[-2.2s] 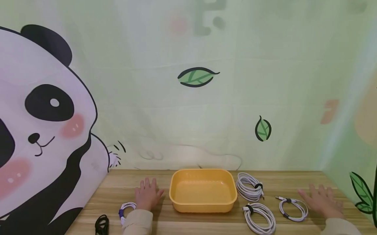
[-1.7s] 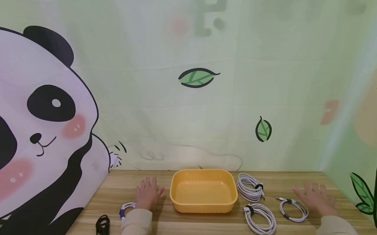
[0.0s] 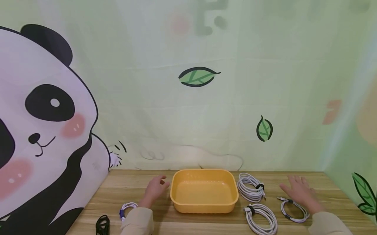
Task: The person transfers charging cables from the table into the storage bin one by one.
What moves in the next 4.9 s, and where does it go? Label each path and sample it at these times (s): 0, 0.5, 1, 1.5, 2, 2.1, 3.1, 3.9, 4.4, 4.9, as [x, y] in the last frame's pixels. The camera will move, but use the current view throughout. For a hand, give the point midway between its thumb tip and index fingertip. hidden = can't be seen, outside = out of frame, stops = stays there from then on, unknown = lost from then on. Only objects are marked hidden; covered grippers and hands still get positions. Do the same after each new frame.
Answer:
right hand: [274, 174] [269, 174] [265, 174] [262, 174] [261, 175] [260, 175] [255, 178] [255, 179] stops

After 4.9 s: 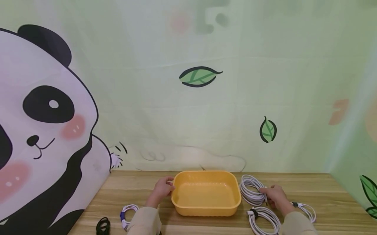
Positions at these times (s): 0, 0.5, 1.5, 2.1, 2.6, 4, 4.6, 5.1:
large coiled white charging cable: [254, 190] [254, 190] hidden [253, 190] [254, 190] [258, 187] [258, 184] [257, 181]

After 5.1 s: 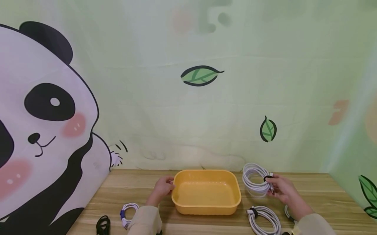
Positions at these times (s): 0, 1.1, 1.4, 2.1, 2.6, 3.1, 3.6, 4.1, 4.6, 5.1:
large coiled white charging cable: [257, 180] [247, 174] [241, 174] [231, 176] [223, 177] [216, 180] [211, 182] [205, 184] [200, 185] [198, 187]
right hand: [257, 173] [248, 167] [242, 167] [233, 169] [227, 170] [220, 172] [215, 173] [210, 176] [204, 177] [202, 180]

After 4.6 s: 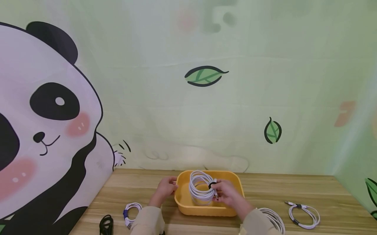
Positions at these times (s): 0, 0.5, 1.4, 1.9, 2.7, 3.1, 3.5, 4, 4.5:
large coiled white charging cable: [203, 186] [201, 188] [197, 192] [194, 193] stops
right hand: [207, 179] [205, 182] [202, 185] [200, 186] [198, 188] [199, 189] [200, 188] [204, 184] [206, 181]

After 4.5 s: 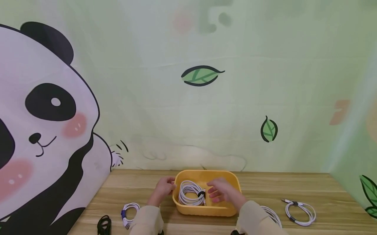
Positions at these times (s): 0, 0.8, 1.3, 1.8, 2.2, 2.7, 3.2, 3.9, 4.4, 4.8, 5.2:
right hand: [204, 180] [210, 174] [216, 173] [222, 173] [228, 175] [235, 178] [243, 181] [250, 187] [254, 190] [256, 193] [257, 198]

